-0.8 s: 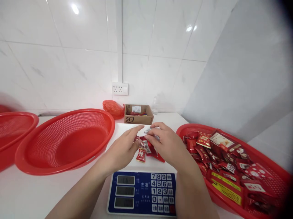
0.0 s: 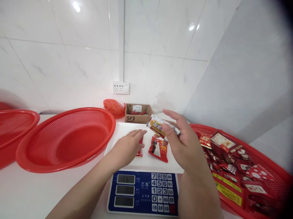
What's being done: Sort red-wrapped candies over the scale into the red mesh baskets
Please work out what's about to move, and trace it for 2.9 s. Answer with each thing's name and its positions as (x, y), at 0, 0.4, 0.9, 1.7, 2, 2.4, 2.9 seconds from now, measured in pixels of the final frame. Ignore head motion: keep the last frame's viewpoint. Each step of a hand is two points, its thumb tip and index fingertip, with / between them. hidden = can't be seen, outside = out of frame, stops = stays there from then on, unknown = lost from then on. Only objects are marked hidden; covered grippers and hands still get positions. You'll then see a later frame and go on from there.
silver and gold snack packet: (163, 127) (149, 132) (141, 134) (157, 132) (151, 144) stops
left hand: (141, 143)/(148, 132) (138, 128)/(141, 125) (126, 120)/(129, 128) (140, 142)/(141, 143) (142, 154)/(146, 150) (138, 155)/(144, 157) (134, 154)/(135, 147)
right hand: (163, 123)/(162, 110) (149, 133)/(146, 124) (144, 140)/(159, 155) (160, 123)/(158, 126) (157, 126)/(156, 120) (156, 130)/(153, 124) (150, 140)/(145, 127)

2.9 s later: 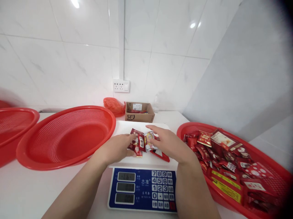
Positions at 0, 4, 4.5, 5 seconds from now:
red packet with cartoon figures: (161, 155) (153, 139) (93, 136) (98, 137)
silver and gold snack packet: (150, 141) hidden hidden (77, 148)
dark red packet with white label: (138, 136) (85, 138) stops
long dark red packet: (132, 146) (63, 148) stops
left hand: (134, 152)/(136, 145) (160, 148)/(155, 135) (101, 129)/(99, 126) (131, 143)/(129, 124)

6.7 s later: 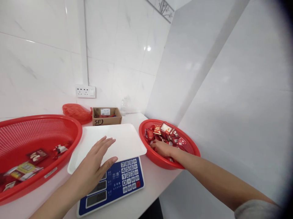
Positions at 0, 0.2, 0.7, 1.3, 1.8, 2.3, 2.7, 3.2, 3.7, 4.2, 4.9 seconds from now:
red packet with yellow label: hidden (156, 138) (122, 135) (114, 148) stops
red candy with white label: hidden hidden hidden hidden hidden hidden hidden (134, 123) (102, 140) stops
red packet with cream and gold emblem: hidden hidden hidden hidden hidden hidden hidden hidden (119, 125) (129, 133) (117, 152)
left hand: (114, 156)/(115, 140) (114, 156)/(115, 140) (116, 158)/(117, 140) (113, 165)/(113, 152) (114, 162)/(116, 145) (113, 163)/(116, 146) (113, 163)/(115, 146) (115, 167)/(118, 149) (116, 171)/(119, 159) (108, 151)/(108, 154) (114, 155)/(109, 163)
right hand: (151, 150)/(150, 147) (151, 139)/(151, 138) (121, 132)/(121, 125) (130, 137)/(126, 123) (149, 150)/(147, 146) (147, 147)/(148, 144) unknown

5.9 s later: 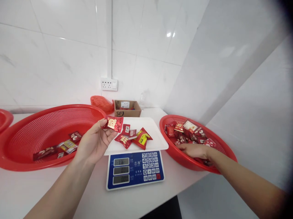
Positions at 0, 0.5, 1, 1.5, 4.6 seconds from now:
red packet with yellow label: (142, 138) (142, 138) (142, 138) (142, 133) (161, 125)
red packet with cream and gold emblem: (114, 124) (109, 134) (110, 134) (109, 134) (209, 116)
dark red candy with round picture: hidden (171, 130) (132, 143) (134, 147) (134, 147)
left hand: (107, 121)/(109, 119) (108, 124)/(111, 120) (110, 124)/(110, 119) (109, 124)/(110, 118) (132, 142)/(127, 124)

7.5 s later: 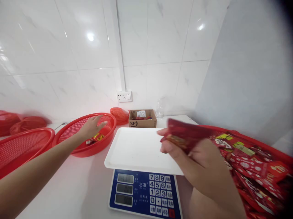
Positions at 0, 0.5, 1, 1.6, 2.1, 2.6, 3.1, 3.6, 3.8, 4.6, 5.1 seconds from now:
red packet with cream and gold emblem: (185, 135) (147, 142) (141, 143) (134, 141) stops
red packet with QR code: hidden hidden hidden hidden hidden hidden (210, 147) (132, 143) (129, 139) (126, 144) (131, 156)
dark red candy with white emblem: hidden hidden hidden hidden hidden hidden hidden hidden hidden (148, 136) (147, 130)
left hand: (107, 121)/(104, 116) (141, 131)/(141, 140) (136, 138)/(132, 142) (136, 167)/(139, 154) outside outside (148, 197)/(157, 196) (150, 157)/(149, 139) (139, 149)/(141, 140) (132, 148)/(135, 146) (141, 172)/(144, 159)
right hand: (163, 140)/(161, 143) (141, 148)/(152, 158) (137, 146)/(147, 156) (149, 146)/(144, 140) (199, 167)/(188, 159) (210, 175)/(193, 161) (215, 143)/(211, 139) (144, 143)/(141, 140) (141, 144)/(140, 136) (158, 146)/(161, 145) (147, 156)/(156, 175)

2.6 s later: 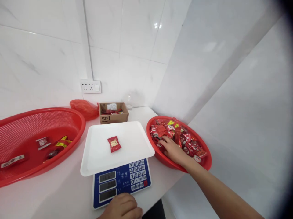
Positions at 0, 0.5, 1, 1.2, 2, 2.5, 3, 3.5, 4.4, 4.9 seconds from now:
red packet with QR code: hidden (171, 137) (125, 152) (119, 148) (115, 152) (124, 163) (129, 148) (124, 142) (121, 144) (121, 144)
left hand: (142, 216)/(144, 212) (137, 187)/(144, 183) (136, 156)/(130, 138) (124, 150)/(122, 140) (116, 152)/(117, 147) (129, 171)/(127, 157) (132, 171)/(137, 158) (127, 164)/(128, 152) (108, 148)/(111, 142) (104, 148)/(106, 143)
right hand: (166, 151)/(157, 145) (170, 131)/(168, 128) (128, 145)/(124, 141) (125, 145)/(122, 137) (138, 142)/(138, 140) (131, 154)/(139, 167) (136, 151)/(131, 147) (136, 149)/(132, 141) (166, 149)/(160, 142) (170, 153)/(163, 145)

